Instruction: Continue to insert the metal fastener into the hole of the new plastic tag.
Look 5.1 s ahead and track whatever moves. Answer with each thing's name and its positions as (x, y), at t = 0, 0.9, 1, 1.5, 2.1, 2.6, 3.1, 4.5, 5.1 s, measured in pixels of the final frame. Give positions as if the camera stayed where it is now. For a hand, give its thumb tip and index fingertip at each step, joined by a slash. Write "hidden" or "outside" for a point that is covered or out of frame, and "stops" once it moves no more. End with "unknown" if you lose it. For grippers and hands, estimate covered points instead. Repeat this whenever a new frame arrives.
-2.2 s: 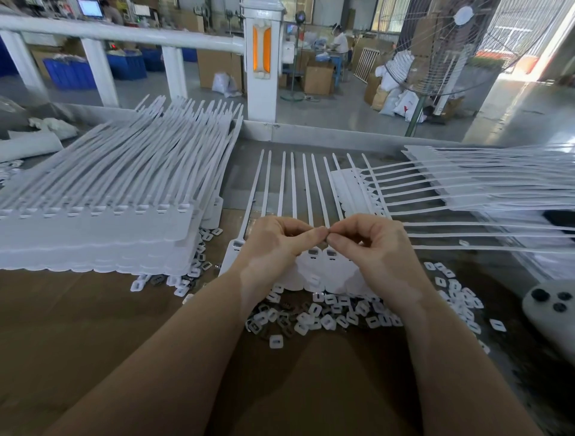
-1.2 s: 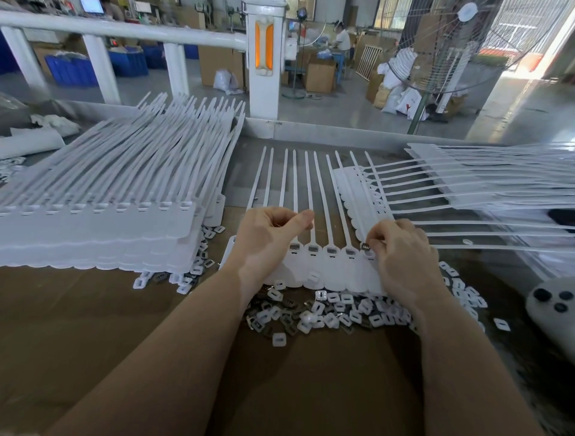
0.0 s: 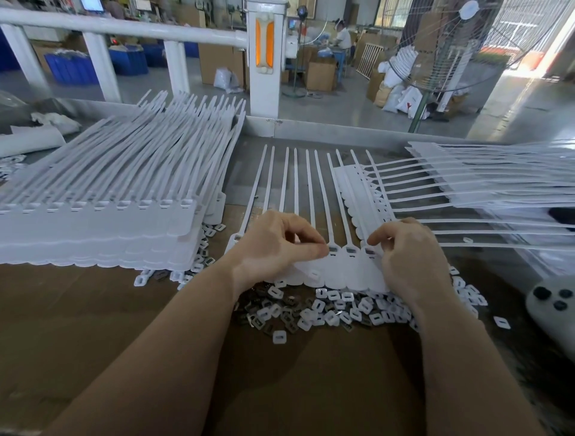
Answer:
small metal fastener: hidden (338, 276) (338, 254) (341, 239) (390, 245) (390, 250) (389, 250) hidden hidden
left hand: (332, 250)/(332, 249) (339, 277)/(343, 273) (338, 257)/(342, 252) (339, 242)/(345, 231) (325, 238)/(329, 236) (325, 240)/(329, 239) (323, 237)/(327, 236) (318, 255)/(319, 256) (287, 216)/(289, 213)
right hand: (387, 236)/(370, 234) (372, 228)/(358, 224) (357, 229)/(347, 222) (343, 239)/(342, 229) (398, 239)/(381, 224) (400, 238)/(387, 227) (406, 245)/(387, 228) (333, 246)/(319, 240) (332, 249)/(320, 249)

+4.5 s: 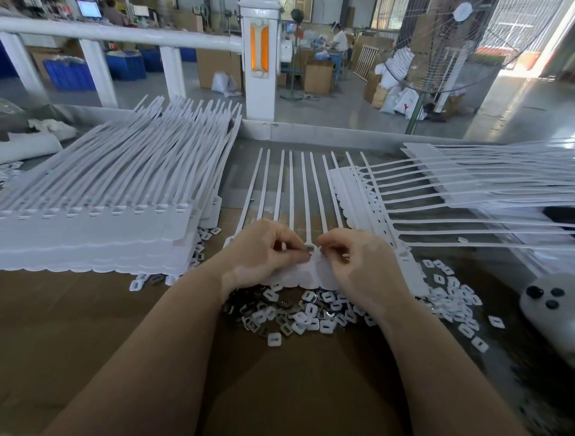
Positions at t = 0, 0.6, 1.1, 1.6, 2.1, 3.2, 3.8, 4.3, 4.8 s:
small white plastic cap: hidden (284, 215) (260, 216) (243, 239) (244, 240) (243, 239) (243, 239) (243, 240) (238, 233)
left hand: (312, 256)/(314, 258) (282, 218)/(283, 216) (259, 218)/(264, 211) (240, 230)/(246, 228) (235, 227)/(240, 228) (236, 228)/(244, 232) (234, 229)/(245, 232) (235, 233)/(242, 232) (233, 226)/(238, 226)

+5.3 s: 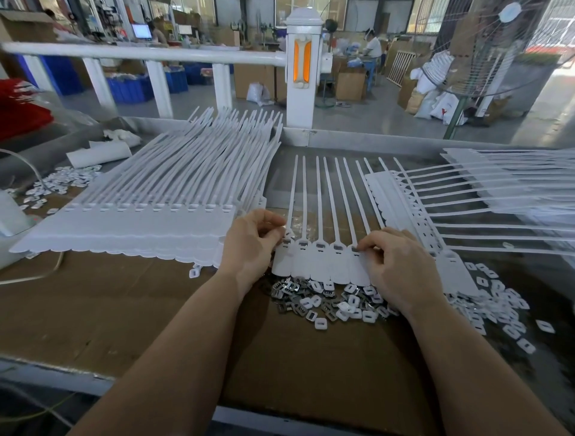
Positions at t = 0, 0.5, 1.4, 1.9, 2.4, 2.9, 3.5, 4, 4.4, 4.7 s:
small white plastic cap: (286, 229) (286, 236) (287, 240) stops
left hand: (281, 226)/(286, 222) (279, 226)/(289, 227) (282, 231)/(286, 230) (278, 228)/(284, 229) (287, 236)/(290, 233) (282, 235)/(288, 233) stops
right hand: (366, 247)/(358, 248) (366, 246)/(358, 247) (367, 246)/(358, 247) (367, 245)/(358, 246) (368, 244)/(359, 245) (366, 242)/(359, 243) (367, 241)/(360, 240) stops

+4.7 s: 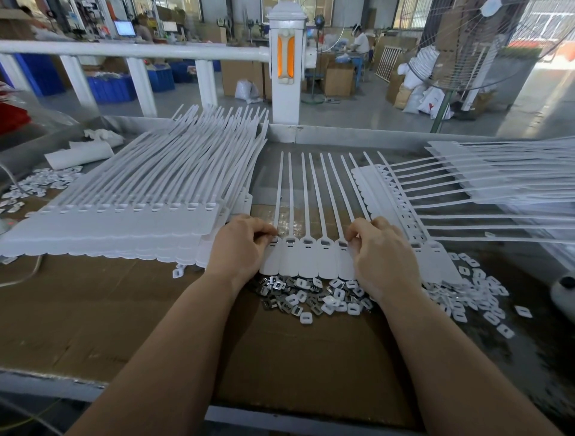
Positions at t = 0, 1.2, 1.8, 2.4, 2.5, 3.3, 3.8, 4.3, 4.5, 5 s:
left hand: (270, 228)/(275, 225) (259, 234)/(274, 239) (325, 288)/(326, 274) (315, 269)/(314, 265) (313, 280)/(314, 275) (306, 251)/(313, 249) (308, 249)/(308, 252) (313, 273)/(313, 267) (312, 257)/(312, 250) (309, 247)/(311, 242)
right hand: (353, 232)/(348, 231) (354, 232)/(349, 230) (350, 229)/(346, 230) (343, 223)/(335, 223) (343, 224)/(335, 223) (329, 234)/(320, 233) (309, 252)/(303, 244) (317, 248)/(313, 248) stops

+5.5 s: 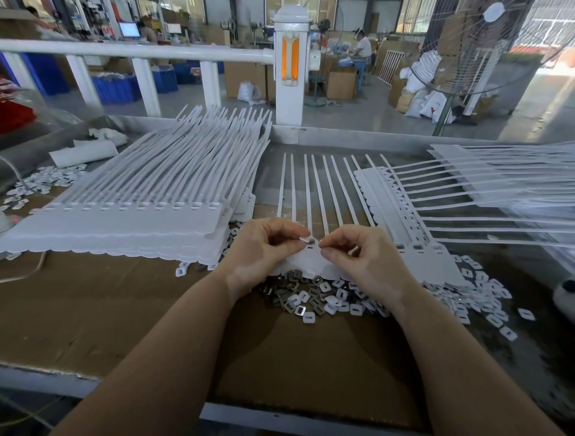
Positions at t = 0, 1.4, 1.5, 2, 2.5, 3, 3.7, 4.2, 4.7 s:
small white plastic cap: (306, 240) (298, 239) (298, 239) (293, 242) hidden hidden hidden hidden hidden
left hand: (306, 243)/(312, 234) (295, 234)/(303, 236) (294, 234)/(302, 236) (286, 232)/(298, 234) (274, 239)/(300, 232) (328, 268)/(335, 268) (353, 279)/(354, 277) (307, 240)/(312, 230) (313, 233)/(320, 221)
right hand: (321, 248)/(316, 247) (323, 244)/(319, 245) (323, 244)/(319, 245) (323, 243)/(319, 243) (323, 244)/(320, 245) (326, 240)/(323, 240) (337, 234)/(333, 233) (334, 233)/(332, 234) (333, 236)/(330, 235)

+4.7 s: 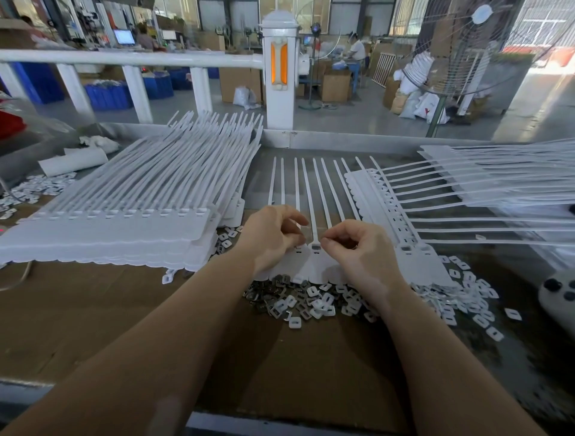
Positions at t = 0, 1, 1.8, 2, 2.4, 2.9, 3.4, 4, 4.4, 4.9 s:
small white plastic cap: (305, 233) (301, 243) (300, 245) (299, 245) (299, 247) hidden hidden hidden hidden hidden
left hand: (302, 236)/(309, 224) (300, 240)/(311, 232) (288, 239)/(307, 234) (290, 238)/(308, 237) (296, 245)/(310, 231) (335, 292)/(339, 289) (367, 301)/(365, 297) (360, 289)/(359, 289) (313, 226)/(315, 232) (320, 233)/(319, 235)
right hand: (321, 238)/(318, 238) (320, 239)/(317, 238) (320, 238)/(317, 238) (320, 239)/(317, 238) (319, 238)/(318, 237) (328, 230)/(324, 230) (340, 222)/(339, 221) (342, 223)/(339, 220) (340, 224)/(337, 221) (336, 226)/(335, 224)

